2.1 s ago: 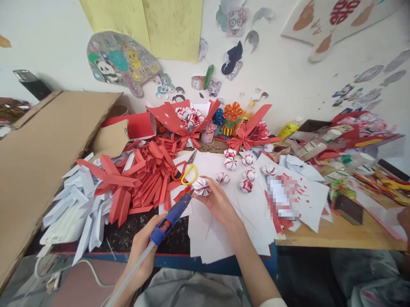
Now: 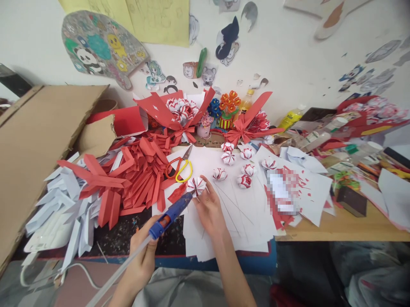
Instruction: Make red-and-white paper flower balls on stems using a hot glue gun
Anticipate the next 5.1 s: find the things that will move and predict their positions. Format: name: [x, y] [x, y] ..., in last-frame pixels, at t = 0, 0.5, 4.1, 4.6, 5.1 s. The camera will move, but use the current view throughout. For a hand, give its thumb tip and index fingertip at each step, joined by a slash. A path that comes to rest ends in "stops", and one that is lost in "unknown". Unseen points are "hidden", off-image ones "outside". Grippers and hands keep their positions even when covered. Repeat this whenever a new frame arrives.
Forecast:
blue hot glue gun: [167, 219] [167, 219] hidden [159, 229] [159, 229]
right hand: [202, 189]/[202, 176] [203, 189]/[203, 176] [208, 198]/[200, 179] stops

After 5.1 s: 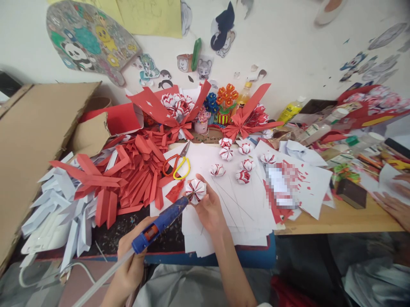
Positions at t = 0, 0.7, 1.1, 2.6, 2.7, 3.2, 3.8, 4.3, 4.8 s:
blue hot glue gun: [157, 227] [157, 227] [157, 227] [174, 216] stops
red-and-white paper flower ball: [195, 190] [195, 190] [195, 190] [238, 202] [238, 203] [277, 211] [275, 211] [286, 212] [262, 178]
thin wire stem: hidden hidden hidden hidden hidden hidden hidden [241, 211] [231, 165]
left hand: [145, 241]/[158, 221] [143, 242]/[159, 221] [144, 243]/[158, 220] [131, 227]/[152, 208] [129, 226]/[152, 206] [154, 211]/[166, 198] [212, 209]/[217, 206] [232, 215]/[226, 216] [204, 162]/[210, 159]
right hand: [205, 195]/[197, 176] [204, 196]/[197, 176] [205, 196]/[198, 176] [249, 214]/[248, 192] [249, 216]/[247, 193] [297, 224]/[286, 198] [293, 221]/[283, 199] [304, 222]/[295, 202] [273, 189]/[276, 170]

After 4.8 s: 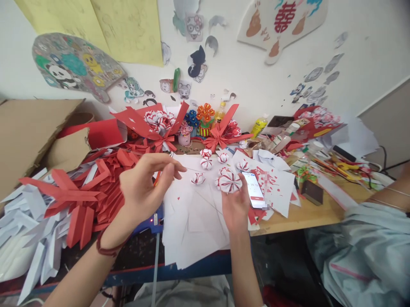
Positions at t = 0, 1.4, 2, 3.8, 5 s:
red-and-white paper flower ball: [229, 182] [199, 180] [201, 179] [207, 170] [207, 163]
thin wire stem: [195, 171] [187, 175] [197, 164] [202, 161] hidden
left hand: [174, 169]/[178, 167] [178, 173]/[184, 174] [192, 165]/[194, 166] [202, 164]/[200, 161] unknown
right hand: [236, 190]/[240, 175] [199, 190]/[204, 169] [192, 187]/[198, 173] [196, 176]/[203, 162] [203, 168]/[209, 157]

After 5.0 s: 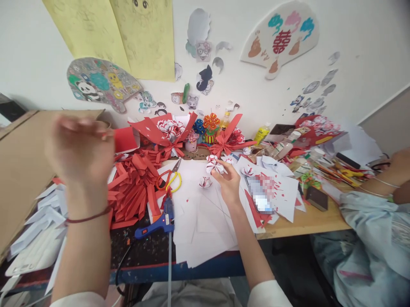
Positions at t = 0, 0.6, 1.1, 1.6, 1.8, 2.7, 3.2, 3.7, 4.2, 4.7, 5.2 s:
red-and-white paper flower ball: [216, 167] [218, 174] [223, 179] [244, 173] [238, 176] [230, 184] [216, 189] [216, 194] [222, 198] [223, 199] [222, 202]
thin wire stem: hidden hidden hidden [273, 130] [258, 136] [234, 144] [218, 159] [218, 173] [224, 177] hidden hidden
right hand: [212, 171]/[218, 161] [214, 176]/[219, 166] [218, 179]/[222, 170] [248, 176]/[250, 168] [241, 177]/[243, 169] [230, 186]/[232, 177] [217, 191]/[218, 182] [217, 195]/[218, 186] [223, 198]/[223, 189] [222, 200]/[222, 190] [225, 203]/[225, 193]

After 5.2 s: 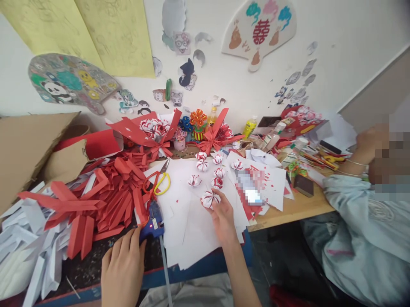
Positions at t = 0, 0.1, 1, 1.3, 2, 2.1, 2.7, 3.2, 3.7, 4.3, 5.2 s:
blue hot glue gun: [152, 225] [155, 223] [176, 207] stops
red-and-white paper flower ball: [210, 200] [212, 199] [211, 200] [210, 201] [202, 198] [203, 198] [201, 190] [189, 165] [184, 153] [185, 151] [179, 148]
thin wire stem: hidden hidden [199, 195] [198, 195] [204, 175] [204, 175] [205, 159] [202, 113] [227, 104] [221, 114] [204, 111]
left hand: [142, 241]/[141, 228] [143, 239]/[141, 227] [166, 219]/[164, 209] [169, 217]/[164, 206] [206, 211]/[203, 186] [206, 212]/[203, 185] [204, 200]/[204, 181] [196, 170]/[195, 155] [190, 159]/[190, 143] [191, 156]/[192, 142] [184, 152]/[184, 142]
right hand: [212, 201]/[213, 190] [214, 200]/[214, 190] [213, 201]/[213, 191] [212, 202]/[212, 191] [204, 206]/[205, 188] [205, 207]/[205, 188] [207, 199]/[208, 176] [192, 151]/[190, 142] [195, 133]/[192, 134] [194, 129]/[191, 128] [283, 17]/[257, 45]

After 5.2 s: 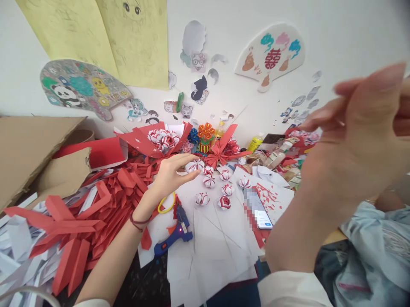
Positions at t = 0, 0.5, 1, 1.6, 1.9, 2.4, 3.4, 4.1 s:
red-and-white paper flower ball: [195, 167] [197, 169] stops
thin wire stem: [224, 130] [233, 133] [231, 142] [227, 139] [225, 138] [247, 125] [245, 124] [252, 123]
left hand: [199, 171]/[200, 160] [203, 174]/[204, 162] stops
right hand: [381, 67]/[337, 90] [209, 152]/[208, 147] [262, 117]/[259, 113] [331, 213]/[309, 215] [275, 229]/[275, 220] [280, 233]/[285, 227] [277, 231]/[279, 225] [273, 230]/[270, 220]

